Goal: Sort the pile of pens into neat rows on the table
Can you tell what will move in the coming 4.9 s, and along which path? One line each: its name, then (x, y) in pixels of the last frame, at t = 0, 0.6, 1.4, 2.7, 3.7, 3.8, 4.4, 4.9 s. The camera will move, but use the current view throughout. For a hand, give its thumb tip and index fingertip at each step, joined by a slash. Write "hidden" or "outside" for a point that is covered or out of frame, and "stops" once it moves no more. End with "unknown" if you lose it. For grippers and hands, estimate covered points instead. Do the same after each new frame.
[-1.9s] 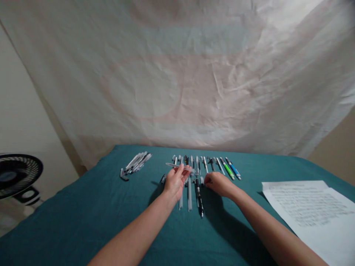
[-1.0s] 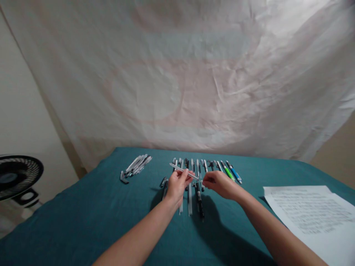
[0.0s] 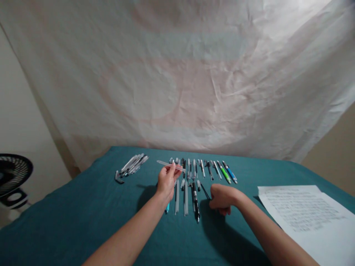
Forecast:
translucent pen barrel: (171, 166) (177, 167) (210, 199) (205, 199) (210, 199) stops
thin dark pen refill: (206, 193) (204, 199) (205, 203) stops
frosted white pen: hidden hidden hidden hidden hidden hidden (182, 157) (203, 192)
left hand: (175, 164)/(175, 167) (180, 166)/(181, 168) (186, 170)/(188, 174) (139, 169)/(139, 166) (139, 167)/(136, 167) (138, 166)/(135, 168) (181, 163)/(181, 163) (209, 182)/(212, 189)
right hand: (216, 208)/(221, 213) (203, 204)/(210, 210) (205, 186)/(206, 186) (206, 191)/(212, 201) outside/(196, 250) (203, 261)/(197, 253) (207, 189)/(205, 193) (215, 174)/(207, 175)

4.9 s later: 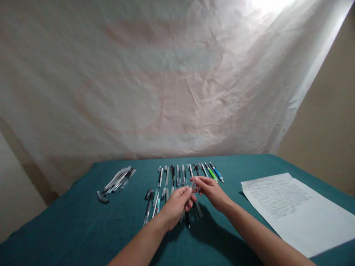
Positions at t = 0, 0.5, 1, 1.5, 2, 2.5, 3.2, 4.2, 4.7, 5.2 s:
frosted white pen: (188, 199) (183, 211) (181, 216) (180, 213) (181, 207) (180, 206) (175, 202) (174, 191) (176, 184) (175, 184)
left hand: (192, 189)/(196, 194) (191, 190)/(193, 197) (190, 190)/(196, 194) (184, 185)/(190, 188) (184, 185)/(189, 187) (179, 183)/(186, 184) (176, 180)/(182, 180) (166, 175)/(169, 175) (179, 185)/(180, 183) (179, 184)/(180, 184)
right hand: (197, 180)/(191, 181) (193, 186)/(185, 190) (192, 186)/(184, 191) (198, 185)/(197, 184) (200, 191)/(195, 183) (199, 192)/(194, 184) (195, 205)/(202, 214) (185, 201)/(183, 213) (192, 189)/(196, 198) (192, 188)/(192, 194)

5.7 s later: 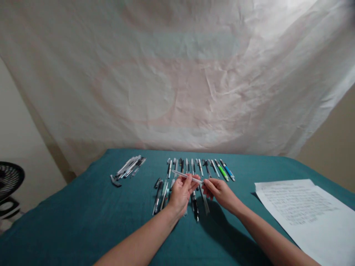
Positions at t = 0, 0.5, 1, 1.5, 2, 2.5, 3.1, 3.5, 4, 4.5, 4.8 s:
right hand: (206, 180)/(204, 190) (205, 183)/(203, 187) (205, 181)/(203, 188) (204, 182)/(202, 185) (205, 181)/(202, 185) (210, 186)/(208, 185) (210, 190)/(208, 188) (208, 190)/(208, 189) (207, 187)/(207, 188) (206, 191)/(204, 187) (208, 192)/(208, 196)

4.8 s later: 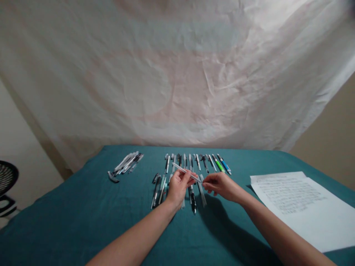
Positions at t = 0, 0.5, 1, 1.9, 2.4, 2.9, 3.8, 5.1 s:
frosted white pen: (186, 172) (176, 169) (180, 169) (205, 189) (215, 191) (213, 191) (216, 194) (216, 194)
thin dark pen refill: (191, 176) (213, 181) (210, 189) (212, 199) stops
left hand: (189, 173)/(189, 172) (178, 168)/(179, 169) (182, 169)/(183, 170) (208, 189)/(209, 191) (192, 173)/(191, 168) (162, 159)/(159, 156) (139, 167)/(134, 162) (149, 163)/(145, 164)
right hand: (205, 185)/(205, 189) (222, 193)/(223, 197) (216, 198)/(220, 204) (203, 177)/(202, 181) (208, 179)/(209, 177) (208, 179)/(209, 179) (208, 179)/(208, 181) (212, 173)/(211, 175)

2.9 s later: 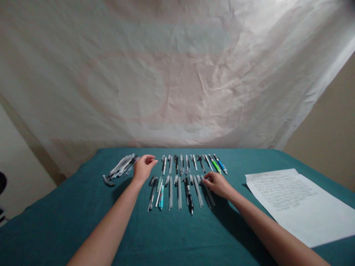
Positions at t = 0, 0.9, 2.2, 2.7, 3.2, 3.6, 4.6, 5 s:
clear pen with dark grip: hidden hidden (145, 162) (206, 173) (206, 175) (206, 178) (206, 187) (205, 187)
clear pen cap: hidden hidden (150, 157) (213, 165) (212, 167) (211, 169) (211, 174) (210, 173)
left hand: (158, 161)/(156, 158) (135, 169)/(130, 165) (145, 165)/(142, 167) (206, 175)/(204, 179) (211, 173)/(211, 178) (211, 173)/(213, 180) (211, 177)/(216, 183) (209, 176)/(209, 180)
right hand: (204, 180)/(206, 180) (204, 180)/(204, 182) (208, 174)/(208, 176) (218, 158)/(213, 163) (215, 161)/(213, 168) (216, 163)/(211, 165) (214, 166)/(212, 169) (213, 166)/(212, 170)

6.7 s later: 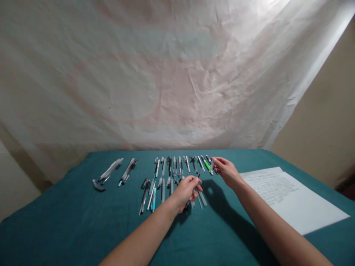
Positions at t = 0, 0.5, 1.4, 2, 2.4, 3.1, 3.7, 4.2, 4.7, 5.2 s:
clear pen with dark grip: (192, 193) (189, 189) (191, 190) (191, 190) (190, 189) (187, 189) (187, 186) (192, 185) (209, 192) (209, 195)
thin pale pen refill: hidden hidden hidden hidden (196, 180) (209, 191) (207, 196) stops
clear pen cap: (212, 165) (203, 181) hidden hidden hidden hidden hidden hidden (200, 185) (200, 185)
left hand: (199, 178)/(201, 183) (194, 174)/(195, 177) (196, 176)/(198, 180) (197, 177)/(198, 181) (196, 177)/(198, 180) (190, 175)/(193, 174) (189, 171)/(192, 170) (195, 173)/(197, 170) (158, 161)/(156, 156) (133, 169)/(130, 169)
right hand: (214, 161)/(212, 160) (200, 177)/(202, 178) (201, 168)/(197, 168) (202, 181)/(203, 181) (201, 172)/(199, 177) (203, 179)/(206, 182) (196, 177)/(197, 182) (194, 178)/(195, 181) (208, 189)/(209, 190) (206, 185)/(209, 188)

